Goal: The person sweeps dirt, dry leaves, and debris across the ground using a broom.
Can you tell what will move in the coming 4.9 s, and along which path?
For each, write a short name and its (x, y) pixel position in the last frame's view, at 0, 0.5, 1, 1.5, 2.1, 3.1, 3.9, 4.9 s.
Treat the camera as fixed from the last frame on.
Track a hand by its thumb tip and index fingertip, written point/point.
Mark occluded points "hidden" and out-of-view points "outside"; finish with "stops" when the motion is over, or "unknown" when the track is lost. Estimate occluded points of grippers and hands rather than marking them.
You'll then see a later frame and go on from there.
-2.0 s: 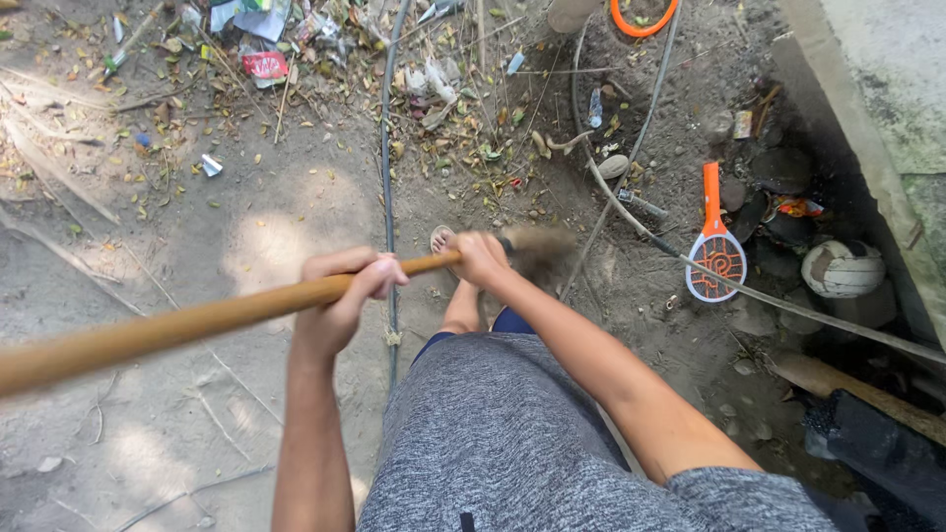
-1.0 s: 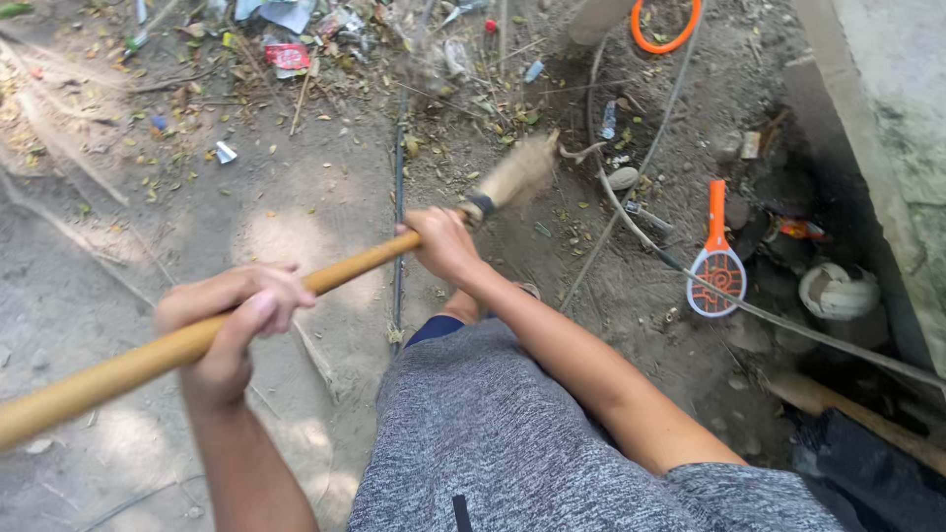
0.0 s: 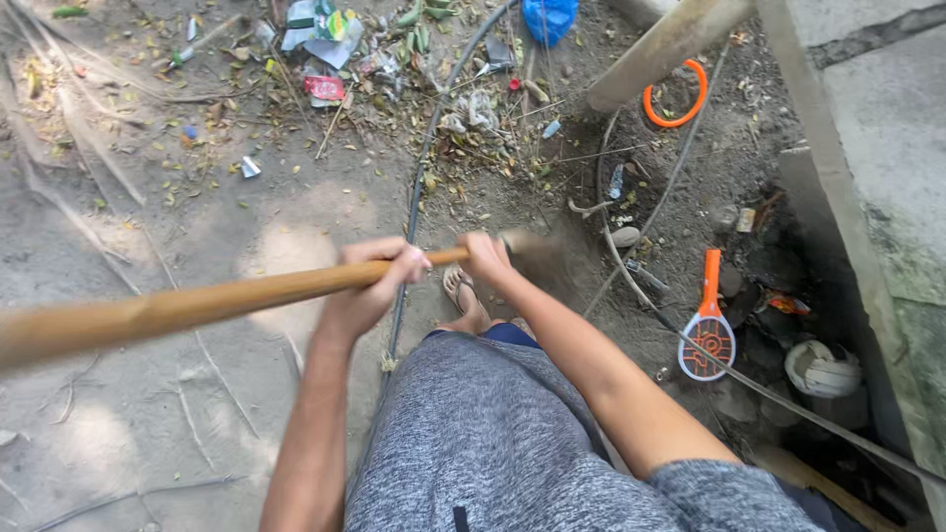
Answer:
wooden-handled straw broom: (387, 269) (382, 225) (402, 99) outside outside outside outside (201, 53)
blue plastic bag: (548, 18) (548, 18) (548, 18) outside outside hidden hidden hidden
dry leaves and scraps of litter: (466, 118) (445, 78) (441, 5) outside outside outside outside outside
left hand: (418, 255)/(419, 274) (396, 198)/(406, 215) (347, 28)/(363, 58) outside outside outside outside outside
right hand: (458, 257)/(457, 250) (454, 213)/(458, 212) (438, 116)/(445, 117) outside outside outside outside (284, 137)/(281, 133)

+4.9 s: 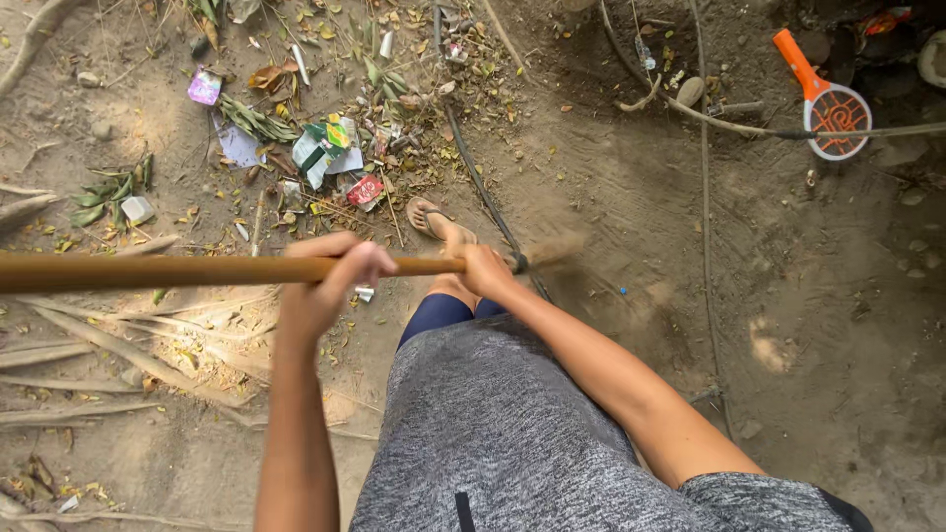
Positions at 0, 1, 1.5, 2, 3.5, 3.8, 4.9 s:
wooden-handled straw broom: (406, 266) (271, 95) (295, 86) (399, 136) (407, 10) outside outside
dry leaves and scraps of litter: (399, 111) (347, 19) (373, 35) (385, 36) (385, 36) outside outside
left hand: (373, 244)/(383, 266) (178, 49)/(206, 62) (236, 49)/(252, 68) (340, 72)/(359, 86) outside outside outside
right hand: (457, 267)/(451, 267) (315, 72)/(332, 79) (335, 82)/(340, 85) (448, 146)/(461, 154) (413, 33)/(430, 41) outside outside

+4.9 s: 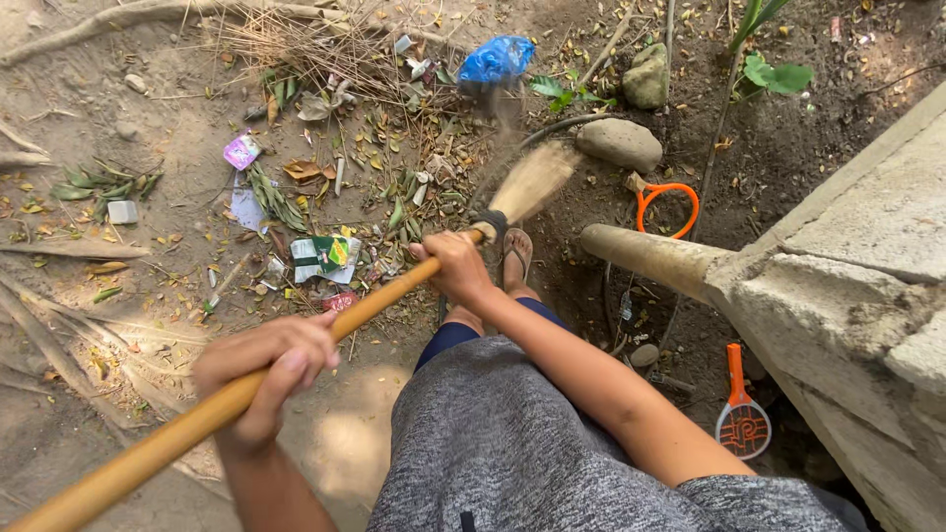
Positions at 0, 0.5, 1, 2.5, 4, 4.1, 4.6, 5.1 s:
wooden-handled straw broom: (372, 303) (397, 273) (376, 303) outside outside outside outside outside
red snack wrapper: (340, 301) (340, 301) (340, 301) (340, 301) (179, 143) (196, 57) stops
small purple packet: (241, 151) (241, 151) (241, 151) (241, 151) (119, 435) (194, 118) stops
pale lavender wrapper: (247, 208) (247, 208) (247, 208) (247, 208) (157, 466) (222, 207) stops
dry leaves and scraps of litter: (421, 170) (428, 165) (380, 165) outside (189, 512) (280, 124) stops
left hand: (303, 349)/(311, 373) (346, 304)/(357, 334) (320, 366)/(343, 375) outside outside outside outside outside
right hand: (414, 252)/(432, 260) (429, 226)/(447, 228) (410, 245)/(416, 241) outside (358, 459)/(357, 458) (369, 511)/(369, 511) (355, 498)/(358, 496) outside

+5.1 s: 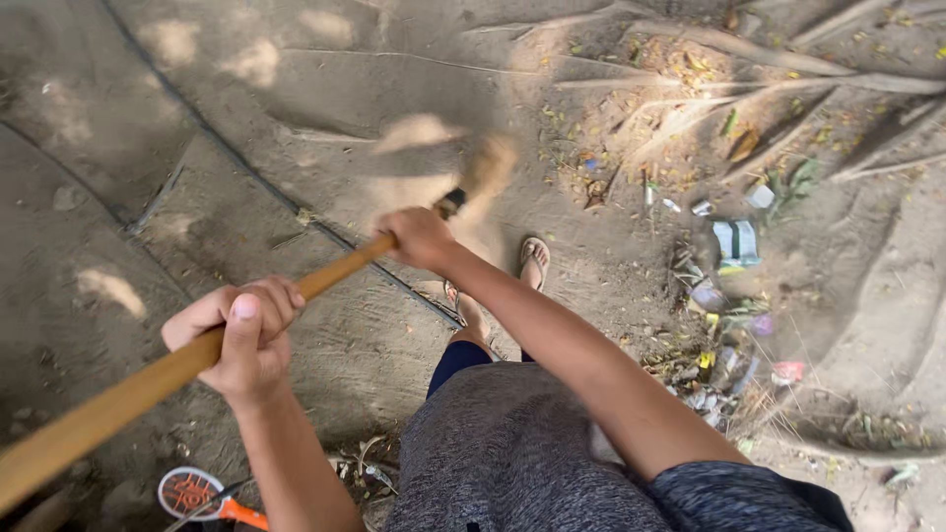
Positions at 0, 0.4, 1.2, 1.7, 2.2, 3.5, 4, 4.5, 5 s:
wooden-handled straw broom: (340, 269) (494, 244) (512, 192) (356, 86) (422, 130) (629, 371) (657, 399) (737, 452) (666, 423)
left hand: (252, 296)/(261, 335) (476, 209)/(474, 241) (517, 141)/(516, 179) outside/(314, 60) (380, 65)/(373, 95) (656, 458)/(643, 445) (744, 484)/(731, 460) outside outside/(736, 529)
right hand: (389, 245)/(387, 243) (536, 254)/(538, 251) (528, 207)/(534, 206) (387, 92)/(400, 100) (495, 166)/(497, 159) (555, 375)/(552, 377) (586, 360)/(592, 359) (667, 408)/(650, 396) (621, 371)/(610, 365)

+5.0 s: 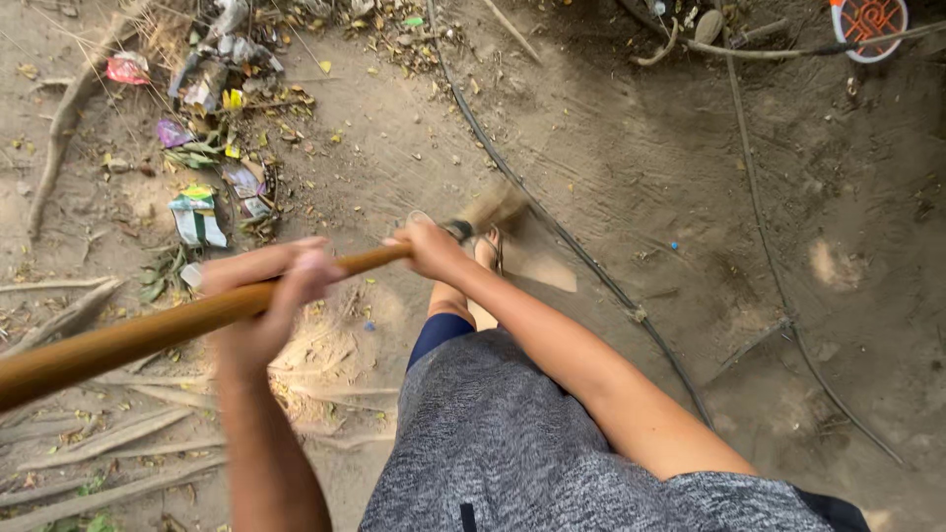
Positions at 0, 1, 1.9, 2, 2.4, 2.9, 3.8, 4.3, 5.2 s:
wooden-handled straw broom: (367, 260) (399, 282) (417, 252) (473, 256) (300, 205) (472, 287) (534, 376) (508, 395) (532, 363)
left hand: (317, 247)/(330, 258) (354, 301)/(370, 315) (379, 227)/(390, 245) (465, 238)/(471, 248) (221, 189)/(238, 191) (462, 282)/(455, 291) (547, 406)/(549, 410) (535, 489)/(525, 485) (547, 389)/(546, 394)
right hand: (390, 247)/(400, 250) (421, 254)/(432, 258) (466, 260)/(469, 253) (512, 275)/(517, 274) (346, 199)/(360, 205) (508, 301)/(510, 303) (548, 363)/(544, 359) (512, 347)/(518, 347) (557, 350)/(557, 345)

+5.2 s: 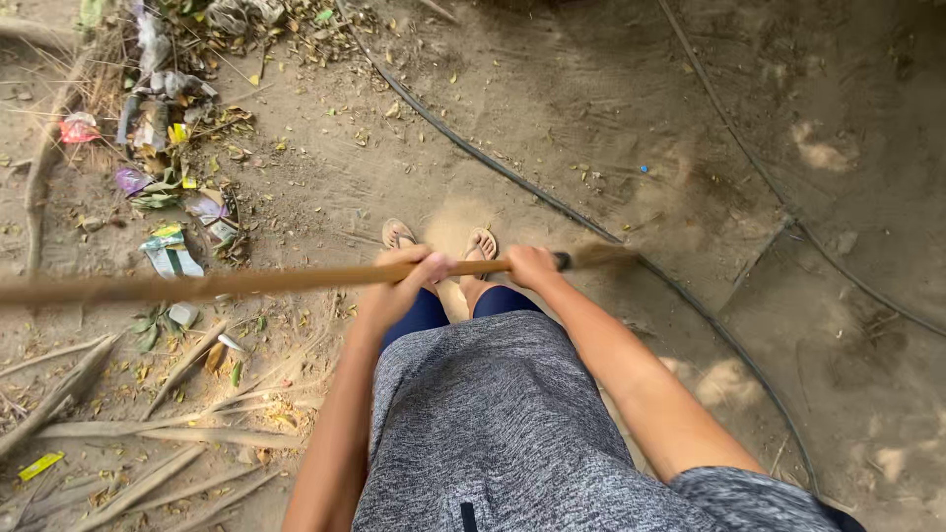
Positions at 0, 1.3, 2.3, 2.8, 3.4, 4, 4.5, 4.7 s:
wooden-handled straw broom: (461, 267) (215, 191) (179, 183) outside (269, 145) (405, 83) outside (130, 1)
left hand: (439, 255)/(446, 265) (89, 169)/(113, 179) outside/(26, 153) outside (171, 104)/(194, 110) outside/(366, 29) outside outside
right hand: (509, 266)/(509, 263) (297, 187)/(304, 185) (298, 213)/(304, 206) (71, 161)/(100, 159) (337, 143)/(351, 144) (479, 117)/(481, 110) (165, 27)/(191, 33) (253, 44)/(253, 45)

